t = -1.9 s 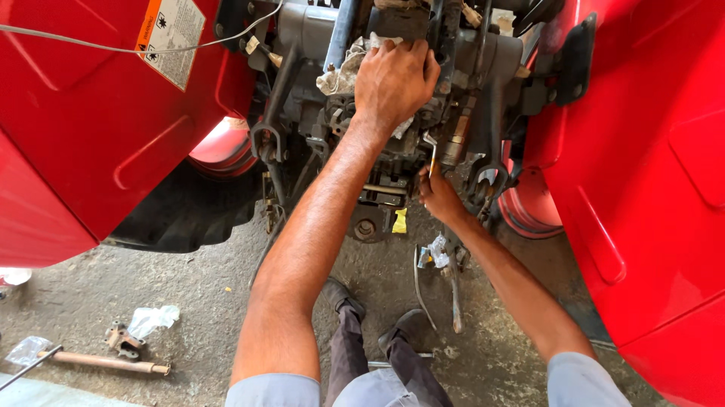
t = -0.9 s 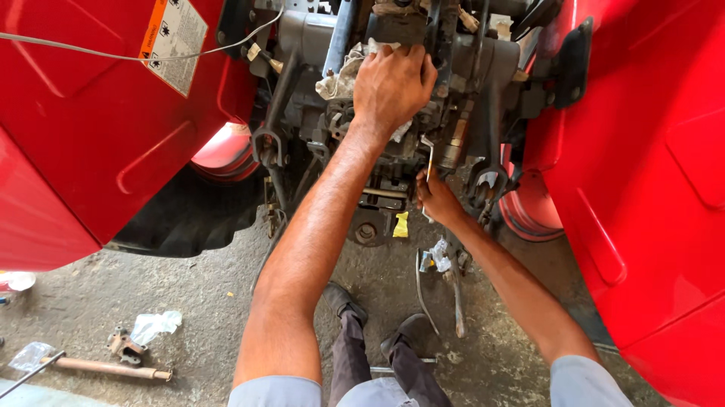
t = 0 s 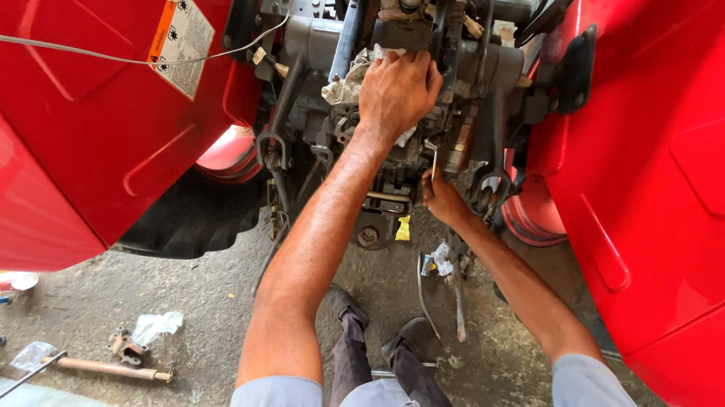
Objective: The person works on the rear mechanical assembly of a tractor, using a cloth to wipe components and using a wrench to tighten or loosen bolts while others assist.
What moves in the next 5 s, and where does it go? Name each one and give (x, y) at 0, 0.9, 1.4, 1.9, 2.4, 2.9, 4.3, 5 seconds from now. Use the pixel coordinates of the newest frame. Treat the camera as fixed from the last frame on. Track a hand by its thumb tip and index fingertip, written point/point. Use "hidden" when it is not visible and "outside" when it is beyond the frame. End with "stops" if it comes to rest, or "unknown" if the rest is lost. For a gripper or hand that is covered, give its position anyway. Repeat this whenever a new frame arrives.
offset ring wrench: (434, 172) (433, 175) (433, 181) (440, 186) (440, 184) (436, 185) (434, 190) (435, 173)

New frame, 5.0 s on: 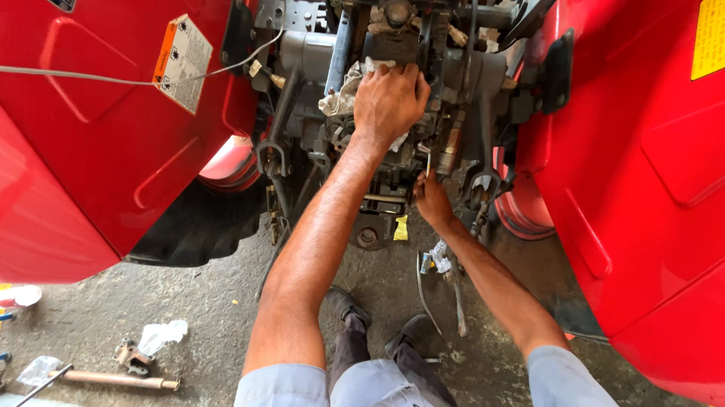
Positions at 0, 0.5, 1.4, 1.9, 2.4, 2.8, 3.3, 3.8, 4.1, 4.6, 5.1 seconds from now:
offset ring wrench: (427, 173) (426, 176) (426, 193) (431, 187) (425, 199) (448, 250) (558, 383) outside outside outside hidden
dirty white cloth: (343, 97) (343, 95) (346, 102) (348, 97) (346, 107) (355, 100) (382, 129) (381, 127) (456, 246) (504, 286) (533, 291)
left hand: (419, 77)/(408, 83) (419, 76)/(408, 83) (422, 80)/(410, 85) (422, 79)/(412, 83) (424, 84)/(413, 90) (428, 82)/(414, 85) (406, 57)/(397, 57) (356, 68)/(368, 73) (453, 163)/(467, 172) (521, 212)/(531, 223) (540, 212)/(549, 225)
right hand: (420, 186)/(421, 179) (417, 195)/(418, 181) (424, 196)/(423, 190) (426, 196)/(426, 189) (419, 192)/(417, 193) (435, 237)/(431, 240) (524, 335)/(513, 311) outside outside outside outside

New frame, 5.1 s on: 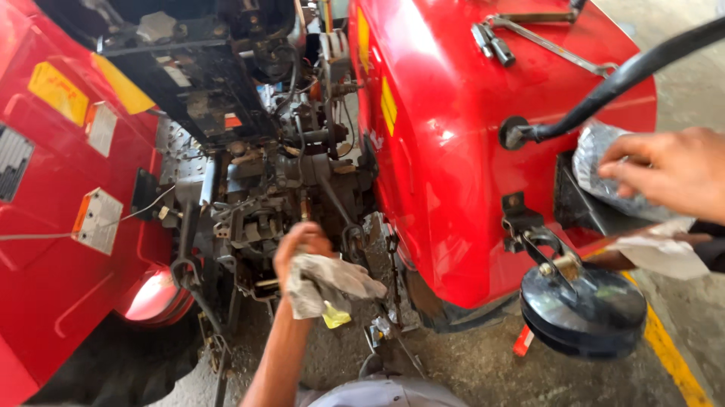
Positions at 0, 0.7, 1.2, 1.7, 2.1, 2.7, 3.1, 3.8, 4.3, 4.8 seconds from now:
dirty white cloth: (326, 284) (269, 337) (253, 328) (277, 325) (295, 314) (322, 313) (334, 322) (324, 316) (326, 318) (331, 308)
dark metal socket: (502, 52) hidden hidden (368, 238) (341, 267) (361, 278) (365, 283) (367, 285) (369, 282) (362, 281)
silver metal socket: (481, 42) hidden hidden hidden (337, 284) (342, 286) (351, 296) (342, 290) (346, 288) (345, 285)
left hand: (303, 232)/(312, 238) (274, 299)/(285, 298) (260, 313)/(270, 293) (287, 286)/(304, 285) (303, 273)/(314, 277) (340, 273)/(345, 277) (346, 285)/(355, 282) (329, 281)/(333, 278) (332, 281)/(337, 278) (333, 279)/(339, 281)
right hand: (595, 158)/(601, 159) (402, 114)/(408, 105) (339, 183)/(339, 169) (321, 270)/(324, 253) (323, 283)/(327, 267) (351, 249)/(350, 245) (356, 259)/(354, 257) (356, 259)/(356, 257) (354, 259)/(354, 256) (349, 258)/(350, 259)

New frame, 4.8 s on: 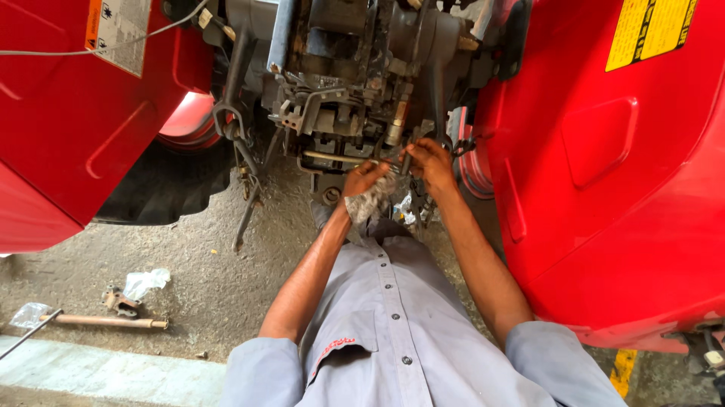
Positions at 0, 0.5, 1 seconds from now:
dirty white cloth: (370, 198) (372, 181) (378, 168)
left hand: (384, 166)/(389, 169) (381, 152)/(384, 150) (379, 132)/(381, 126)
right hand: (411, 146)/(411, 146) (403, 134)/(406, 126) (400, 119)/(405, 102)

